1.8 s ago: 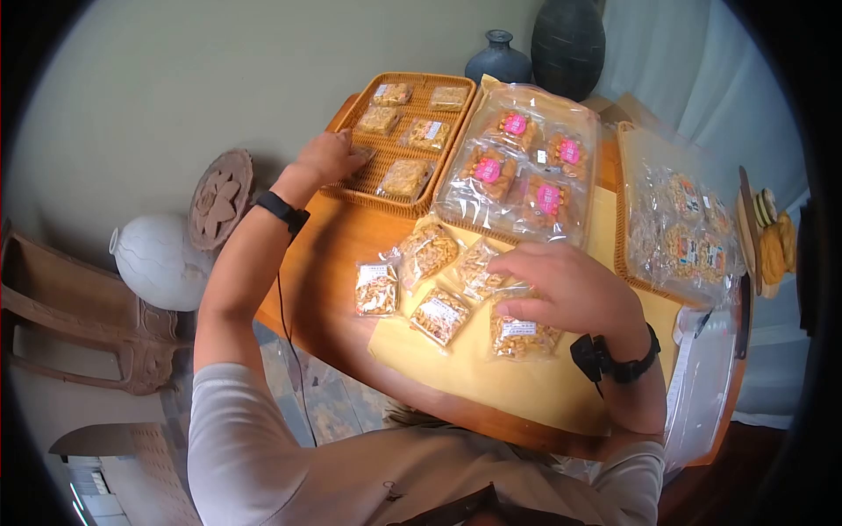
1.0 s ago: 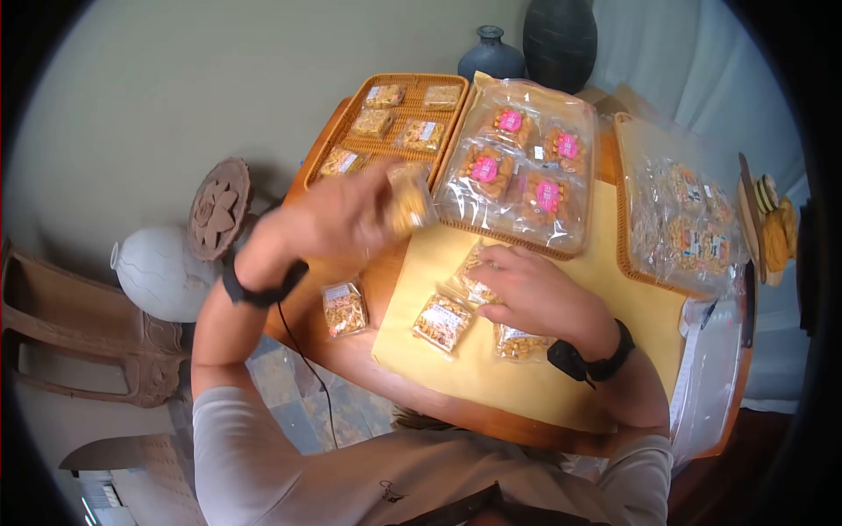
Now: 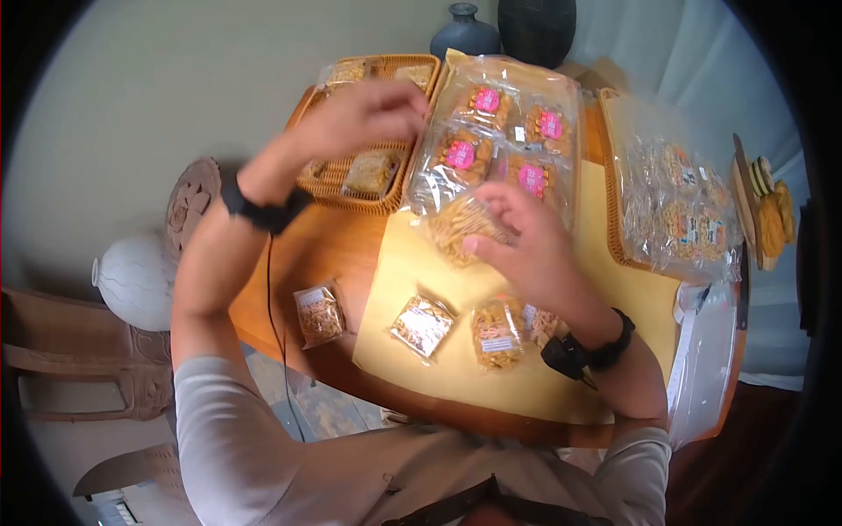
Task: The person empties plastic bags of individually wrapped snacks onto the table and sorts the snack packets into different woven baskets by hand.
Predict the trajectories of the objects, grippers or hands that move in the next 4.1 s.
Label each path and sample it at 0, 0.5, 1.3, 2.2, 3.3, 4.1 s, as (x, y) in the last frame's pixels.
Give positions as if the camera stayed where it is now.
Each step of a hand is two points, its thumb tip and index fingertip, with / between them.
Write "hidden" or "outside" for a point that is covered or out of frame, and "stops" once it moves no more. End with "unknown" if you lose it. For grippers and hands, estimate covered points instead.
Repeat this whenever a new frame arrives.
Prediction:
wrapped golden snack packet: (460, 230) (420, 78) (417, 72) (403, 70) stops
wrapped golden snack packet: (318, 316) (318, 316) (318, 316) (329, 326) (335, 104) (335, 104)
wrapped golden snack packet: (422, 325) (422, 325) (422, 325) (420, 332) (466, 229) (308, 143)
wrapped golden snack packet: (497, 331) (497, 331) (497, 331) (497, 331) (497, 331) (454, 361)
left hand: (416, 127)/(426, 118) (406, 105)/(407, 56) (409, 89)/(400, 66) (333, 348)/(326, 297) (434, 243)/(440, 194) (312, 154)/(284, 148)
right hand: (472, 243)/(480, 200) (506, 187)/(506, 174) (542, 180)/(530, 176) (443, 361)/(404, 317) (462, 261)/(476, 181) (475, 383)/(446, 335)

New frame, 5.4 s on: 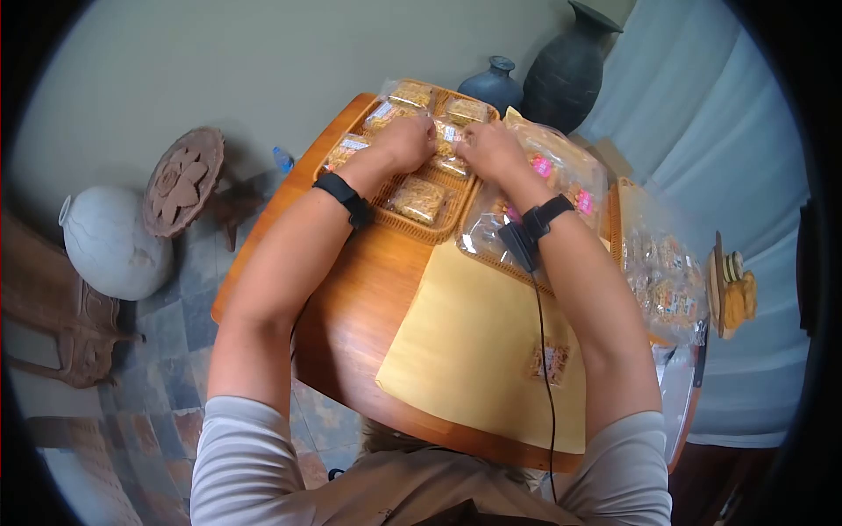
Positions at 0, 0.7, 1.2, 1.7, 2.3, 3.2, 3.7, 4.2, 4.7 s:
wrapped golden snack packet: (347, 153) (347, 153) (347, 153) (347, 153) (347, 153) (358, 156) (374, 150) (379, 157) (379, 157)
wrapped golden snack packet: (549, 362) (555, 359) (535, 303) (433, 194) (438, 184) (431, 178) stops
left hand: (431, 147)/(428, 136) (459, 164)/(459, 142) (536, 300)/(534, 268) (431, 196)/(412, 162) (439, 200)/(421, 158) (349, 183)/(348, 139) (354, 165)/(361, 130) (463, 350)/(461, 325) (506, 328)/(504, 316)
right hand: (458, 143)/(471, 128) (553, 378)/(553, 329) (527, 336)/(556, 263) (511, 345)/(518, 313) (511, 343)/(511, 328) (514, 344)/(514, 332) (515, 343)/(514, 332) (516, 341)/(517, 326) (574, 351)/(571, 341)

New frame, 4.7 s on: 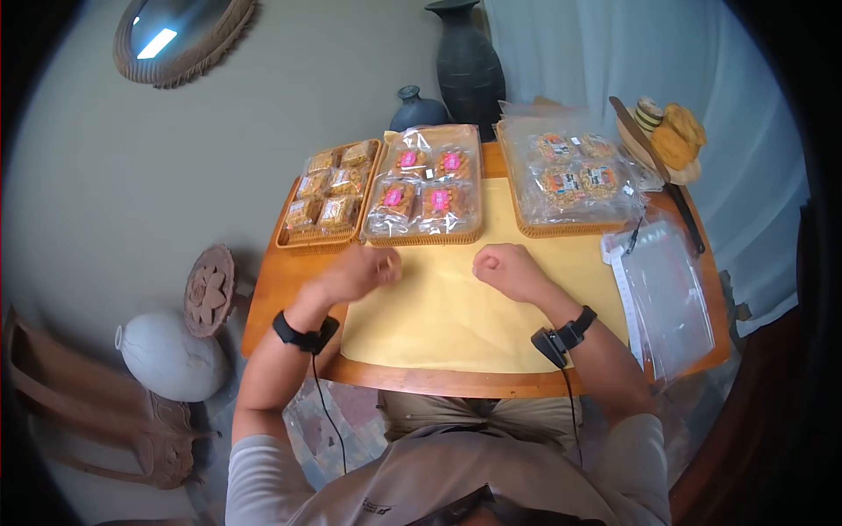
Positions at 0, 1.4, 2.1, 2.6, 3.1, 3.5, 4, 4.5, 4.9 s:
clear bag of pink-label snacks: (424, 184) (426, 184) (426, 181) (437, 244) (477, 301) (477, 337) stops
left hand: (394, 276)/(393, 269) (390, 130)/(389, 135) (374, 115)/(384, 115) (334, 172)/(357, 169) (387, 314)/(378, 309) (369, 221)/(365, 222) (396, 154)/(386, 158) (396, 124)/(395, 136) (381, 121)/(388, 129)
right hand: (476, 273)/(479, 268) (485, 269)/(487, 268) (491, 264)/(490, 266) (499, 242)/(469, 241) (526, 259)/(532, 238) (451, 256)/(451, 216) (449, 257)/(454, 224) (450, 258)/(455, 225) (453, 251)/(456, 212)

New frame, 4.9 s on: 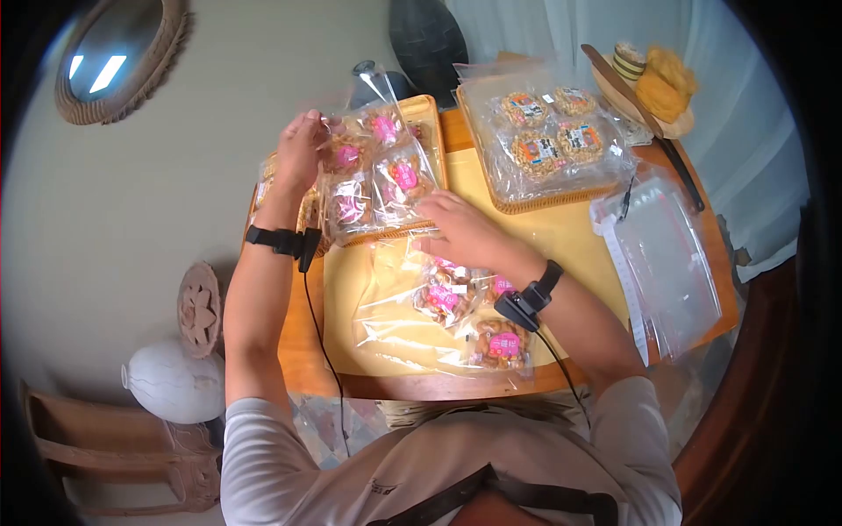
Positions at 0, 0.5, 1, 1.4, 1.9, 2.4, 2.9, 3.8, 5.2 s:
clear bag of pink-label snacks: (375, 164) (355, 191) (474, 281) (482, 284) (485, 274) stops
clear plastic bag: hidden hidden (381, 178) (381, 178) (381, 178) (390, 172) (375, 170) (363, 188) (353, 172)
left hand: (318, 114)/(328, 121) (229, 137)/(258, 136) (355, 287)/(375, 285) (393, 310)/(395, 288) (350, 165)/(344, 159) (368, 136)/(355, 142) (341, 128)/(341, 132) (342, 228)/(339, 216) (324, 196)/(320, 199)
right hand: (421, 246)/(419, 201) (408, 201)/(405, 192) (551, 239)/(542, 229) (538, 311)/(546, 266) (544, 309)/(549, 267) unknown

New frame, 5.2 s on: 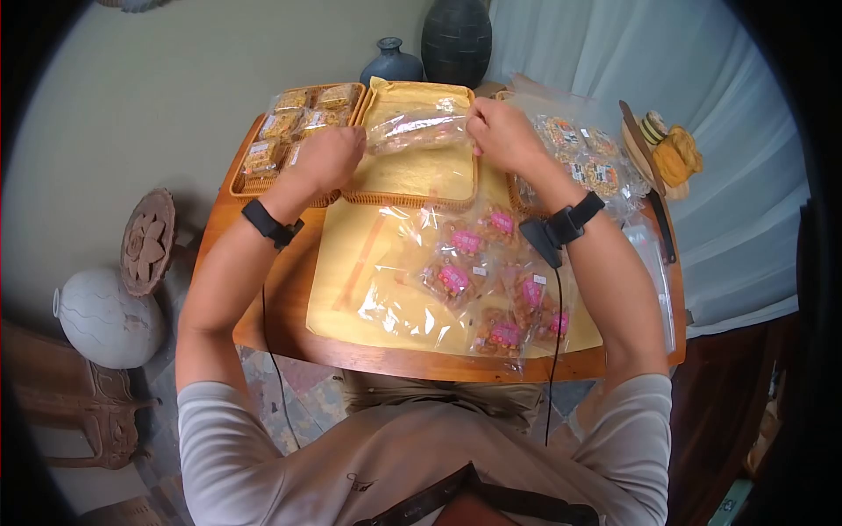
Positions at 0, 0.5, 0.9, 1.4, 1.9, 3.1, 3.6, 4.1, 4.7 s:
clear plastic bag: (417, 129) (419, 69) (428, 42) (445, 252) (470, 289) (509, 215) (463, 304) (448, 272) (465, 271)
four pink-label snack packets: (418, 133) (417, 113) (414, 124) stops
left hand: (358, 144)/(350, 147) (361, 38)/(352, 38) (344, 15)/(345, 13) (346, 323)/(358, 313) (408, 344)/(413, 307) (378, 125)/(379, 127) (520, 205)/(503, 192) (462, 155)/(443, 150) (403, 339)/(410, 332)
right hand: (474, 117)/(474, 128) (486, 28)/(488, 39) outside/(525, 5) (557, 316)/(552, 317) (557, 328)/(571, 294) (602, 266)/(593, 260) (545, 280)/(534, 278) (556, 284)/(549, 283) (572, 280)/(565, 280)

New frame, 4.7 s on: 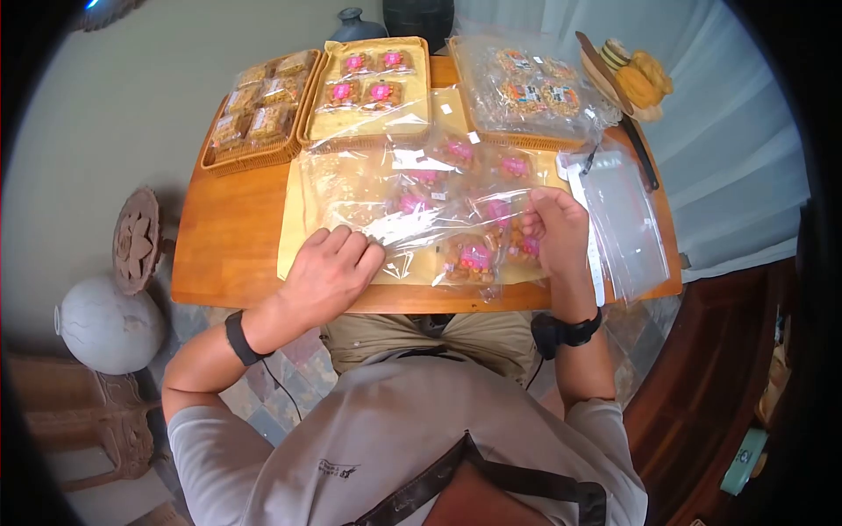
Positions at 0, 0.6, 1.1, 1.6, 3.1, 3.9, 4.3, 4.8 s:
clear plastic bag: (421, 195) (422, 204) (464, 103) (448, 91) (464, 217) (628, 222) stops
left hand: (363, 266)/(368, 256) (398, 119)/(391, 127) (388, 80)/(389, 87) (366, 121)/(377, 130) (371, 161)/(375, 153) (362, 179)/(353, 165) (381, 185)/(377, 192) (396, 157)/(407, 155)
right hand: (537, 193)/(529, 195) (573, 179)/(561, 176) (527, 157)/(511, 158) (537, 153)/(527, 149) (554, 206)/(549, 197) (663, 263)/(673, 253) (538, 221)/(553, 206) (545, 219)/(550, 211)

